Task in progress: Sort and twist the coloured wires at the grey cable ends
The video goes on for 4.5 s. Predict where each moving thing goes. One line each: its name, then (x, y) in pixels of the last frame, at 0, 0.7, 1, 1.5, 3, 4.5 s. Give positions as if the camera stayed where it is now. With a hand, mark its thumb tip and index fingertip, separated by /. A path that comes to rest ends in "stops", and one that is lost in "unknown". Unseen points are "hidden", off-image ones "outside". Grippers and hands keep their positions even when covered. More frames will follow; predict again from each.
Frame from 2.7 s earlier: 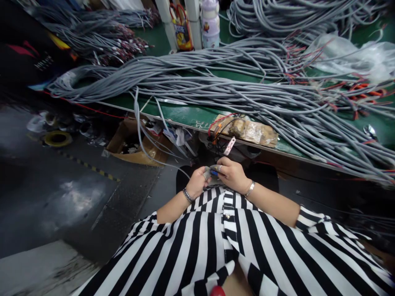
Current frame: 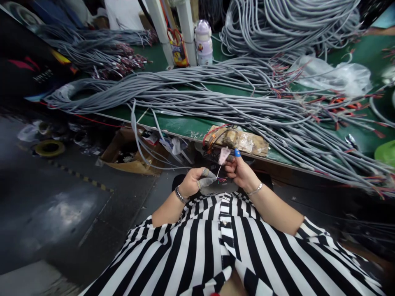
grey cable with coloured wire ends: hidden hidden hidden hidden (195, 146) (173, 191)
left hand: (214, 181)/(214, 180) (216, 168)/(216, 167) (219, 171)/(218, 170) (217, 173)/(216, 172) (192, 150)/(188, 150) (207, 181)/(205, 183)
right hand: (235, 147)/(227, 159) (229, 144)/(220, 158) (228, 143)/(221, 156) (237, 146)/(225, 158) (215, 180)/(216, 181) (208, 178)/(209, 177)

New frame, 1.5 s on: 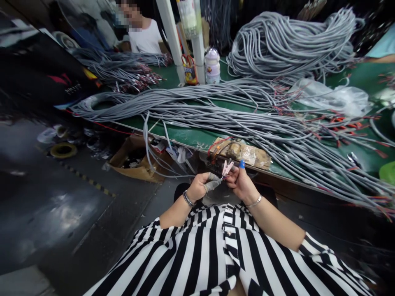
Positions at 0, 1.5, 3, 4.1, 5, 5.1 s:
grey cable with coloured wire ends: hidden (200, 156) (177, 198) (177, 191) (179, 183) (178, 184)
left hand: (220, 183)/(219, 183) (197, 159)/(194, 159) (210, 191)/(208, 192) (202, 184)/(200, 185) (195, 183)/(196, 191) (197, 185)/(198, 192)
right hand: (240, 158)/(228, 169) (218, 190)/(218, 191) (211, 188)/(212, 186) (211, 196)/(207, 195) (208, 188)/(206, 186) (207, 188)/(204, 183)

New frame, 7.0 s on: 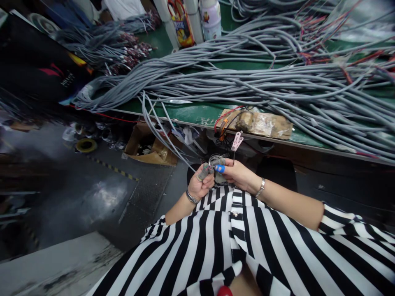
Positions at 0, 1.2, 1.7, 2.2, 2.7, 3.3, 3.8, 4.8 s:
grey cable with coloured wire ends: (191, 167) (190, 167) (189, 166) (190, 168) (188, 167) (185, 167) (184, 160) (192, 163)
left hand: (207, 165)/(209, 172) (204, 162)/(208, 164) (205, 161)/(208, 172) (214, 172)/(215, 175) (204, 167)/(205, 175) (215, 183)/(214, 185) (220, 156)/(219, 158) (233, 154)/(229, 159)
right hand: (215, 168)/(216, 167) (217, 167)/(223, 168) (218, 166)/(222, 169) (218, 163)/(223, 168) (218, 180)/(212, 171) (231, 170)/(233, 173) (244, 139)/(239, 153) (246, 128)/(237, 143)

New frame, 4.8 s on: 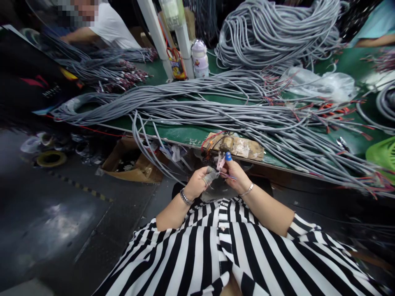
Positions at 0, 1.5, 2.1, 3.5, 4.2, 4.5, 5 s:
grey cable with coloured wire ends: (179, 181) (172, 176) (177, 178) (173, 191) (176, 180) (180, 181) (181, 182)
left hand: (217, 173)/(214, 177) (206, 174)/(207, 174) (213, 171)/(213, 170) (206, 195)/(205, 195) (211, 179)/(211, 179) (215, 177)/(214, 177) (216, 178)/(215, 180)
right hand: (227, 150)/(221, 163) (228, 165)/(225, 179) (225, 152)/(223, 164) (213, 183)/(213, 188) (227, 153)/(220, 164) (228, 150)/(217, 162) (228, 149)/(218, 161)

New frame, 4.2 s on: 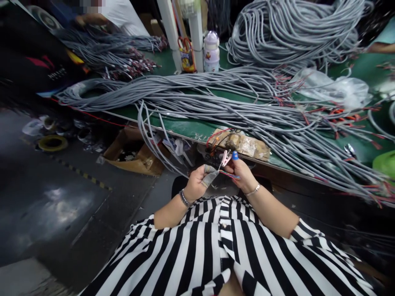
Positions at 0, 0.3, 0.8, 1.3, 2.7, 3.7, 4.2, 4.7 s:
grey cable with coloured wire ends: (180, 173) (184, 174) (184, 175) (176, 179) (176, 174) (184, 161) (187, 161) (186, 168)
left hand: (216, 174)/(215, 174) (219, 173)/(218, 173) (221, 174)/(219, 176) (201, 182)/(201, 183) (205, 191)/(206, 195) (220, 170)/(219, 172) (224, 173)/(222, 174) (213, 191)/(214, 190)
right hand: (234, 149)/(225, 161) (235, 147)/(222, 158) (234, 146)/(223, 157) (221, 168)/(219, 172) (224, 177)/(220, 174) (232, 147)/(230, 162) (233, 148)/(230, 161) (238, 151)/(230, 163)

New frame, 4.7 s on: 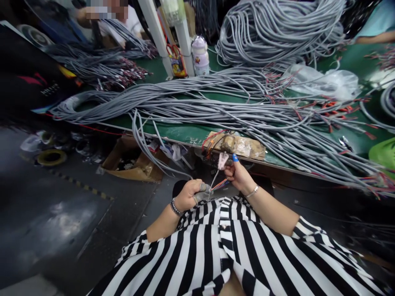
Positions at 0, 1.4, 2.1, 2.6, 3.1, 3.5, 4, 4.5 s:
grey cable with coloured wire ends: hidden hidden hidden (196, 126) (201, 129) (207, 180) (191, 211) (171, 190)
left hand: (211, 195)/(212, 194) (216, 183)/(216, 184) (205, 186)/(207, 178) (194, 132)/(195, 123) (197, 132)/(194, 132) (201, 185)/(195, 186) (181, 206)/(185, 196) (203, 174)/(204, 176)
right hand: (233, 153)/(226, 165) (230, 150)/(223, 164) (234, 157)/(227, 167) (226, 172)/(226, 175) (222, 176)/(224, 180) (231, 196)/(228, 188) (199, 203)/(201, 206) (197, 206)/(199, 204)

